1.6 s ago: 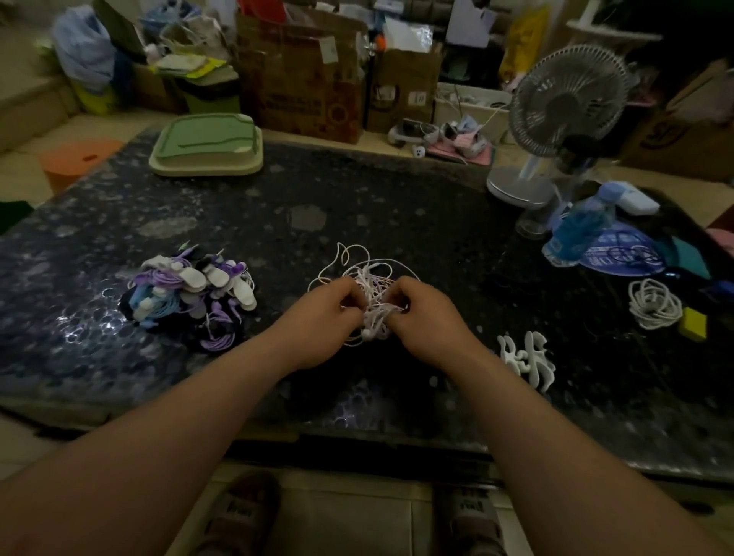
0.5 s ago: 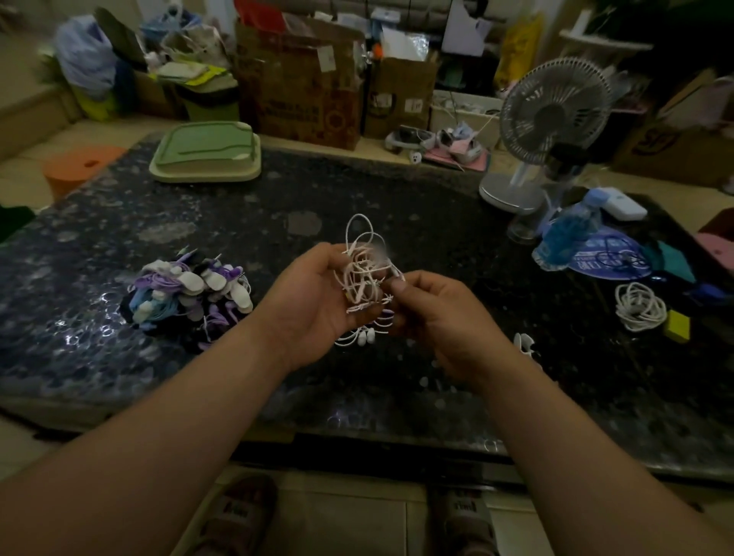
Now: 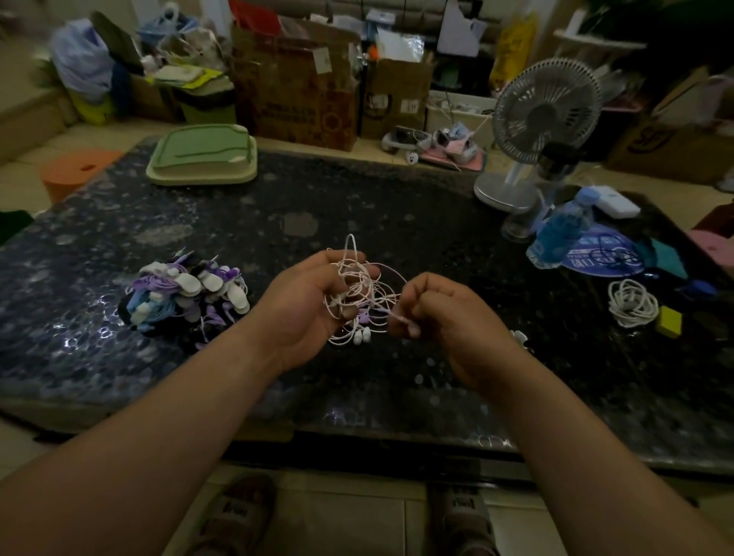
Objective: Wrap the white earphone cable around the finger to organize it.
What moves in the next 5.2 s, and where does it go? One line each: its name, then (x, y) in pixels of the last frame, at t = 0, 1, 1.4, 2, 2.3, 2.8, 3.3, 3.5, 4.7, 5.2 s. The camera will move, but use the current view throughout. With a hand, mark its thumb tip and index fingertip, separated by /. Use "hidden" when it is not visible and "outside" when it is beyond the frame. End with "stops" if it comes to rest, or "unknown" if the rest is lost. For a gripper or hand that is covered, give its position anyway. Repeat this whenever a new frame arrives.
white earphone cable: (353, 287) (371, 307) (373, 321) (369, 346) (361, 332) (340, 330) (338, 353) (362, 366) (383, 377) (360, 379)
left hand: (344, 291)/(367, 263) (380, 301)/(400, 275) (374, 310)/(389, 301) (388, 319)/(401, 316) (369, 299)/(383, 309) (371, 299)/(358, 312) (361, 331)/(373, 339) (389, 356)/(386, 382) (385, 377)/(386, 385) (362, 424)/(372, 377)
right hand: (416, 308)/(401, 309) (396, 318)/(376, 337) (441, 305)/(436, 317) (478, 258)/(468, 280) (535, 242)/(539, 269) (408, 347)/(402, 375) (435, 336)/(439, 304) (387, 352)/(376, 302) (415, 345)/(415, 374) (429, 325)/(443, 376)

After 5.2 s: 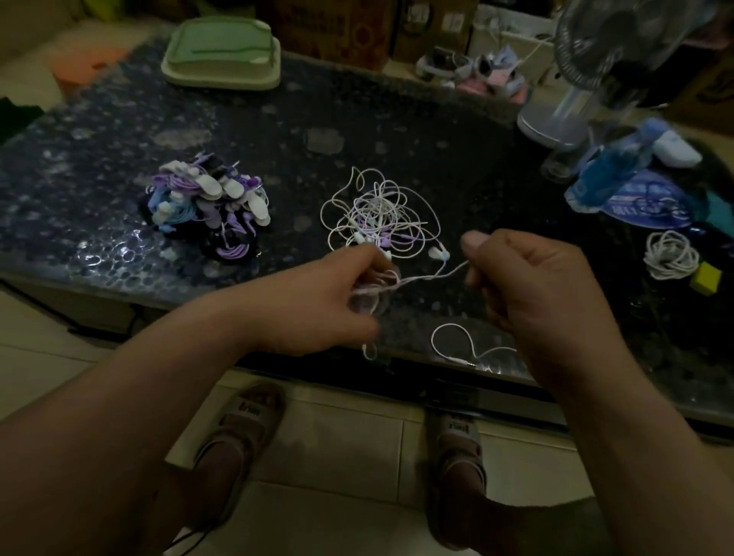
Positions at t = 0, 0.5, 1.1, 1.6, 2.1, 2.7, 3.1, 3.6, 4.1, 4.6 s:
white earphone cable: (384, 287) (413, 285) (377, 288) (401, 262) (388, 266) (400, 237) (407, 256) (418, 287) (393, 268) (398, 254)
left hand: (380, 331)/(394, 290) (426, 270)/(426, 296) (386, 285)/(387, 296) (389, 266)/(394, 273) (370, 231)/(376, 242) (380, 216)/(392, 240) (381, 239)/(383, 242) (421, 276)/(412, 277) (372, 264)/(365, 268) (387, 234)/(393, 244)
right hand: (464, 235)/(472, 287) (461, 228)/(459, 271) (390, 265)/(397, 315) (491, 257)/(479, 263) (457, 237)/(463, 269) (444, 254)/(441, 267) (462, 264)/(468, 280) (445, 250)/(439, 267) (527, 233)/(535, 246) (424, 275)/(430, 296)

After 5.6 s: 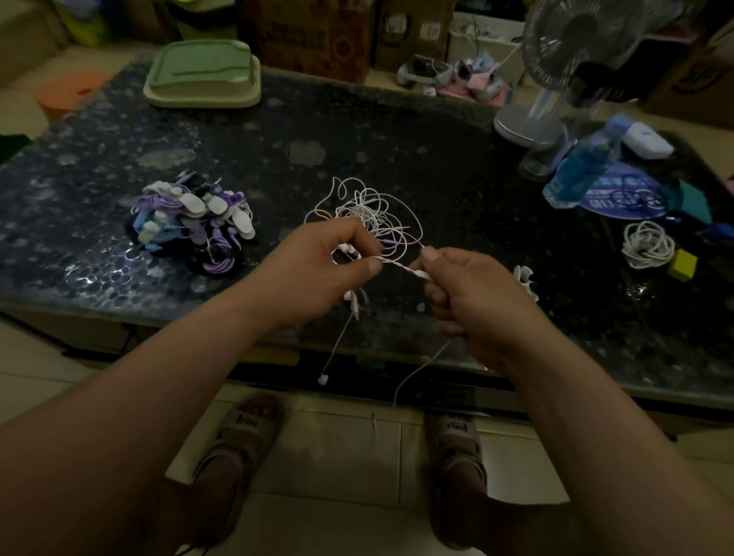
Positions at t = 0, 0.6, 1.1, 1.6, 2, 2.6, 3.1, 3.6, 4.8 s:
white earphone cable: (373, 261) (346, 302) (393, 270) (395, 260) (403, 266) (390, 246) (373, 266) (404, 309) (367, 254)
left hand: (375, 266)/(375, 264) (382, 264)/(375, 274) (371, 286)/(374, 313) (372, 258)/(375, 291) (383, 281)/(396, 304) (392, 255)/(421, 211) (370, 278)/(403, 245) (388, 326)/(398, 343) (362, 268)/(386, 231)
right hand: (423, 247)/(408, 275) (378, 271)/(378, 289) (475, 224)/(457, 258) (414, 236)/(423, 267) (455, 212)/(462, 238) (430, 235)/(424, 264) (386, 281)/(389, 290) (417, 261)/(416, 254) (380, 288)/(378, 298)

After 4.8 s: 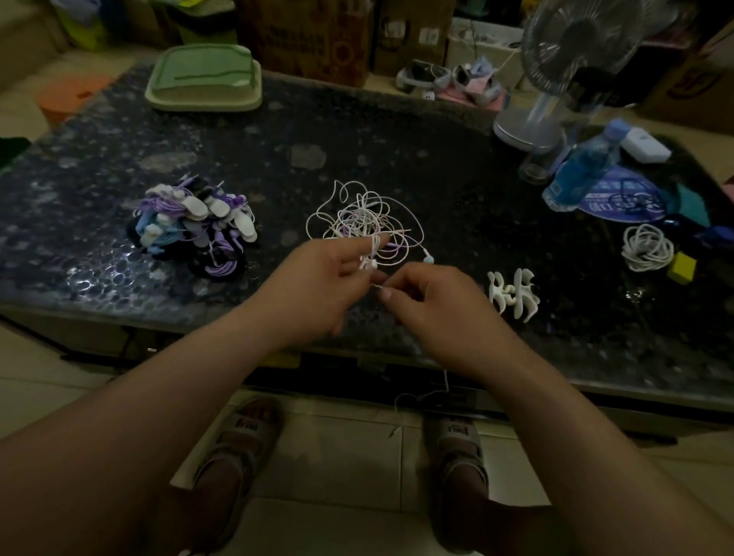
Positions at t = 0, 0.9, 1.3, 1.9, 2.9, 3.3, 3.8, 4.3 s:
white earphone cable: (370, 257) (371, 252) (400, 312) (378, 256) (371, 234) (383, 252) (411, 299) (367, 236)
left hand: (365, 271)/(389, 234) (368, 267)/(389, 231) (393, 335)/(410, 338) (375, 276)/(399, 246) (370, 244)/(389, 206) (375, 272)/(401, 257) (400, 312)/(403, 340) (365, 244)/(387, 221)
right hand: (383, 291)/(382, 300) (387, 285)/(386, 300) (401, 274)/(395, 272) (389, 292)/(387, 304) (394, 271)/(382, 286) (388, 278)/(386, 290) (418, 265)/(418, 271) (379, 284)/(372, 305)

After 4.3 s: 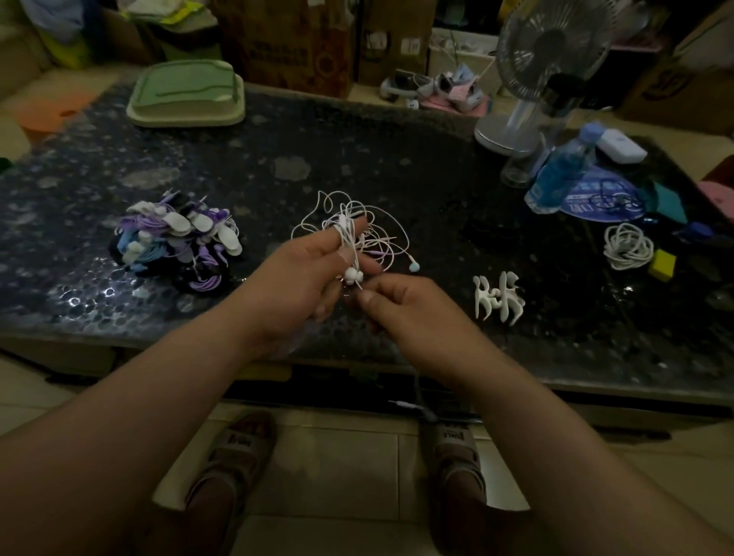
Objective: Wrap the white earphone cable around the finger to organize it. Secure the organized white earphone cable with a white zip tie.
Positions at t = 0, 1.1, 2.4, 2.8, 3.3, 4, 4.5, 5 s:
white earphone cable: (349, 246) (344, 249) (377, 259) (344, 247) (375, 245) (375, 252) (381, 254) (389, 263)
white plastic cable clip: (509, 297) (509, 297) (509, 297) (509, 297) (509, 297) (509, 297) (509, 297) (499, 282)
white plastic cable clip: (484, 297) (484, 297) (484, 297) (484, 297) (484, 297) (456, 296) (452, 283) (465, 281)
left hand: (347, 254)/(368, 230) (340, 254)/(364, 252) (374, 283)/(380, 282) (352, 253)/(381, 249) (370, 254)/(386, 264) (380, 232)/(357, 260) (384, 240)/(364, 269) (394, 246)/(376, 276)
right hand: (362, 293)/(357, 315) (357, 299)/(346, 319) (364, 296)/(357, 296) (442, 246)/(422, 263) (538, 264)/(530, 280) (447, 298)/(467, 298) (438, 293)/(450, 296) (500, 303)/(507, 283)

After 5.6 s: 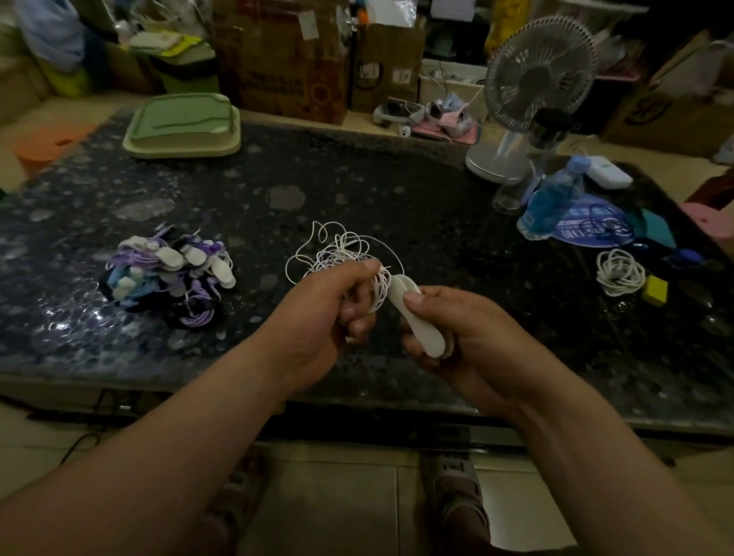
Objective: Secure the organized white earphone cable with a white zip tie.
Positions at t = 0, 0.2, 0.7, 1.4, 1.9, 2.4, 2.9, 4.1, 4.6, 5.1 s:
white earphone cable: (374, 287) (361, 280) (367, 280) (358, 280) (352, 277) (359, 276) (368, 279) (396, 299) (395, 299) (380, 285)
white plastic cable clip: (420, 316) (405, 326) (396, 329) (390, 330) (386, 330) (390, 330) (392, 324) (415, 323) (421, 308) (402, 289)
left hand: (375, 266)/(359, 298) (366, 260)/(347, 293) (368, 265)/(348, 304) (360, 261)/(347, 296) (354, 259)/(340, 293) (356, 257)/(336, 293) (364, 260)/(346, 304) (427, 333)/(418, 324) (423, 328)/(431, 305) (389, 313)/(407, 301)
right hand: (402, 302)/(387, 308) (392, 310)/(376, 318) (371, 318)/(362, 311) (381, 298)/(370, 307) (374, 308)/(357, 293) (385, 296)/(360, 313) (392, 288)/(363, 316) (409, 264)/(391, 283) (422, 264)/(397, 269) (396, 288)/(383, 270)

